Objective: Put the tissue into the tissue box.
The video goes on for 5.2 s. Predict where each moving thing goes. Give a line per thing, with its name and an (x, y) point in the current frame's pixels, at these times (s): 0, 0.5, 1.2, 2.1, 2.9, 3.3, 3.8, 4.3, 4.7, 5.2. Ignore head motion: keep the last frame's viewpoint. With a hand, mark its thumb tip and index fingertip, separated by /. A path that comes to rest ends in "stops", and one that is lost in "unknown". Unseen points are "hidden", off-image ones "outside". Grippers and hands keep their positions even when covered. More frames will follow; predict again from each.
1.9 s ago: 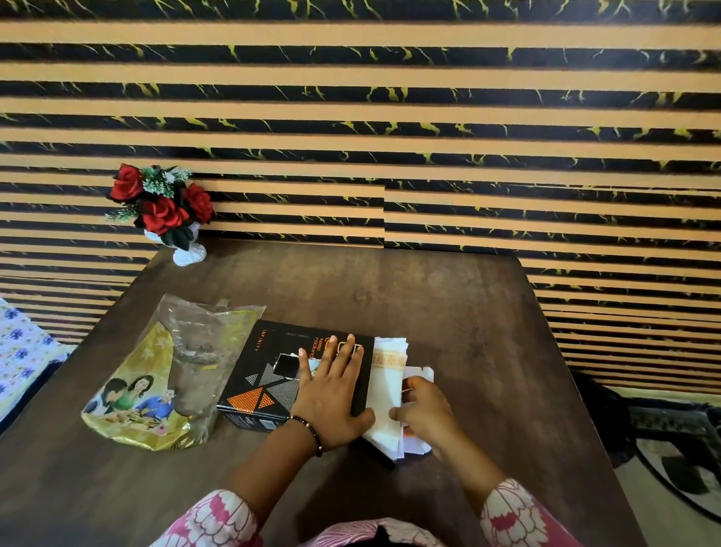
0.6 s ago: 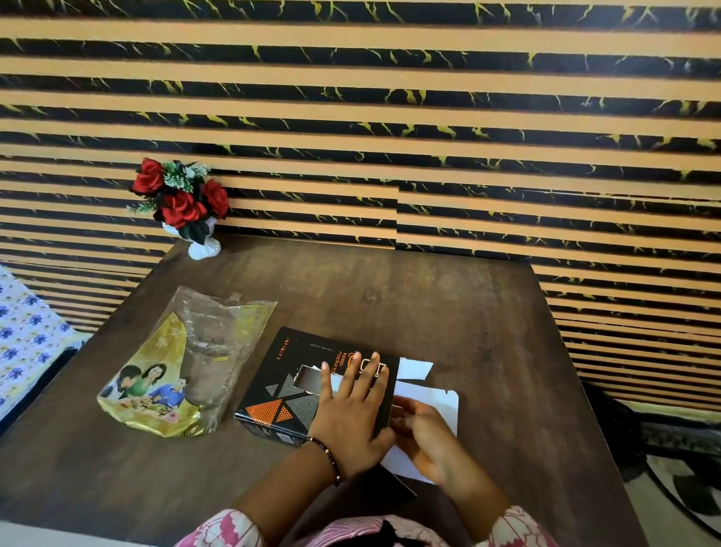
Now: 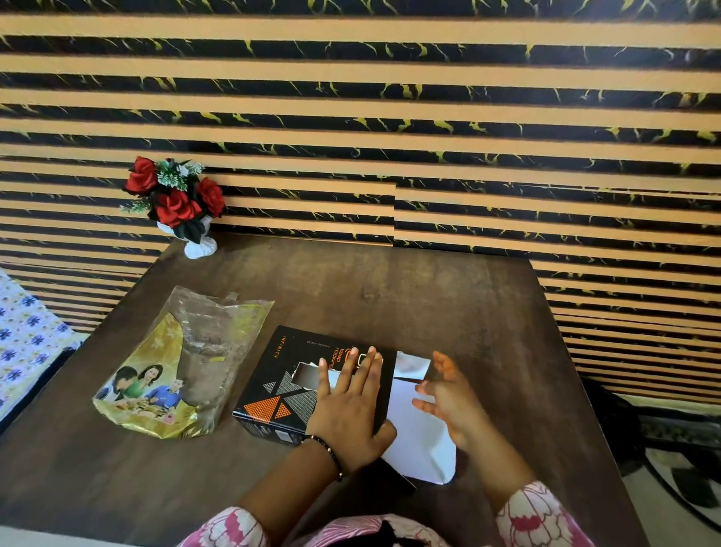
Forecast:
black and orange tissue box: (315, 386) (316, 385) (317, 388) (316, 389) (315, 389) (316, 388) (317, 390) (316, 393) (323, 387) (335, 320)
left hand: (390, 415)/(377, 348) (394, 416)/(402, 371) (393, 414)/(401, 370) (415, 434)/(402, 373) (399, 427)/(399, 358) (395, 399)/(383, 352) (395, 400)/(385, 353) (382, 397)/(380, 354) (304, 382)/(300, 352) (319, 311)/(316, 288)
right hand: (418, 383)/(425, 352) (397, 444)/(397, 383) (404, 466)/(413, 402) (402, 436)/(418, 401) (407, 402)/(419, 360) (386, 388)/(406, 355) (386, 387)/(391, 363) (375, 400)/(386, 365) (328, 400)/(355, 351) (338, 313)/(360, 299)

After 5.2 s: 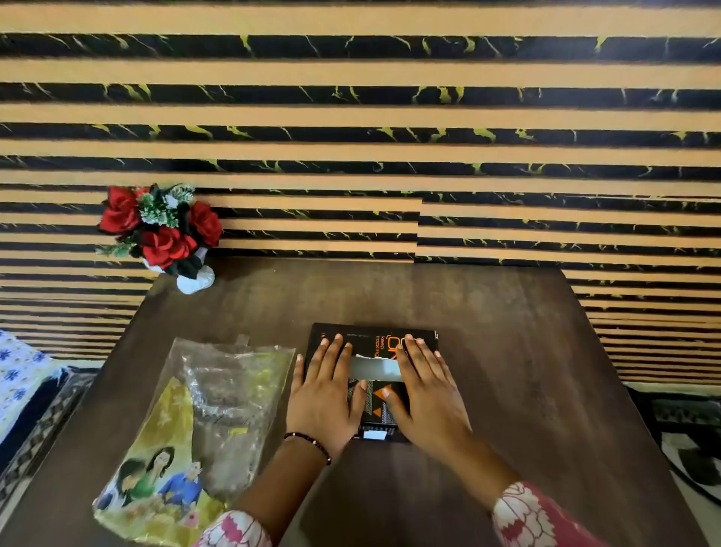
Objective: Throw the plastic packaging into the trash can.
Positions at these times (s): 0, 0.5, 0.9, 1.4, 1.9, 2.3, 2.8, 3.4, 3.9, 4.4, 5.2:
black and orange tissue box: (374, 379) (370, 287) (370, 280) (365, 269) stops
clear and yellow plastic packaging: (201, 438) (201, 438) (201, 438) (203, 441) (330, 417) (341, 416) (362, 402) (372, 421) (384, 430) (407, 482) (428, 531)
left hand: (361, 379)/(349, 342) (355, 268)/(345, 245) (357, 261)/(347, 240) (300, 451)/(259, 422) (364, 465)/(341, 417) (339, 500)/(281, 432) (321, 488)/(299, 441) (394, 493)/(393, 462) (399, 521)/(390, 454) (398, 533)/(383, 464) outside
right hand: (384, 381)/(400, 350) (373, 272)/(384, 246) (380, 266)/(386, 241) (423, 497)/(409, 456) (445, 505)/(448, 450) (421, 506)/(426, 441) (412, 514)/(416, 454) (381, 497)/(385, 450) (390, 520)/(391, 506) outside/(391, 468) outside/(433, 545)

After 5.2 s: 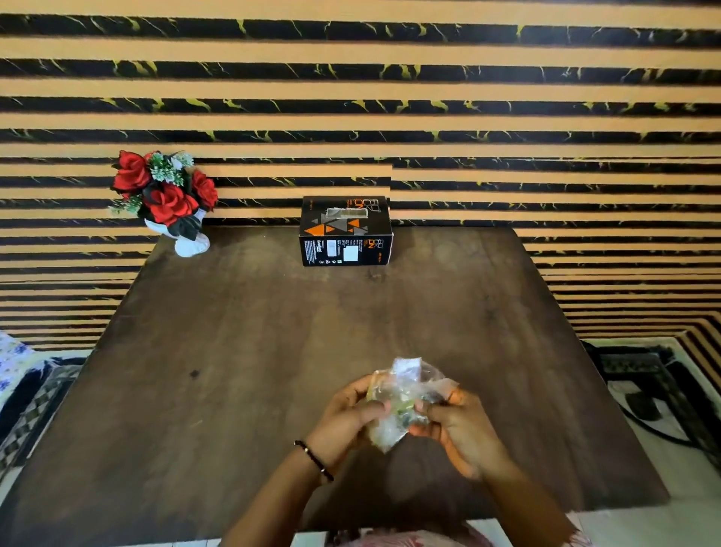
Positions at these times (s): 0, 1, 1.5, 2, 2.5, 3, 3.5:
clear and yellow plastic packaging: (404, 401) outside outside outside outside (633, 346) (551, 353)
left hand: (397, 415)/(401, 386) outside outside outside outside (615, 353)/(596, 349) (563, 366)/(545, 356)
right hand: (413, 408)/(406, 390) outside outside outside outside (646, 353)/(634, 345) (569, 366)/(558, 362)

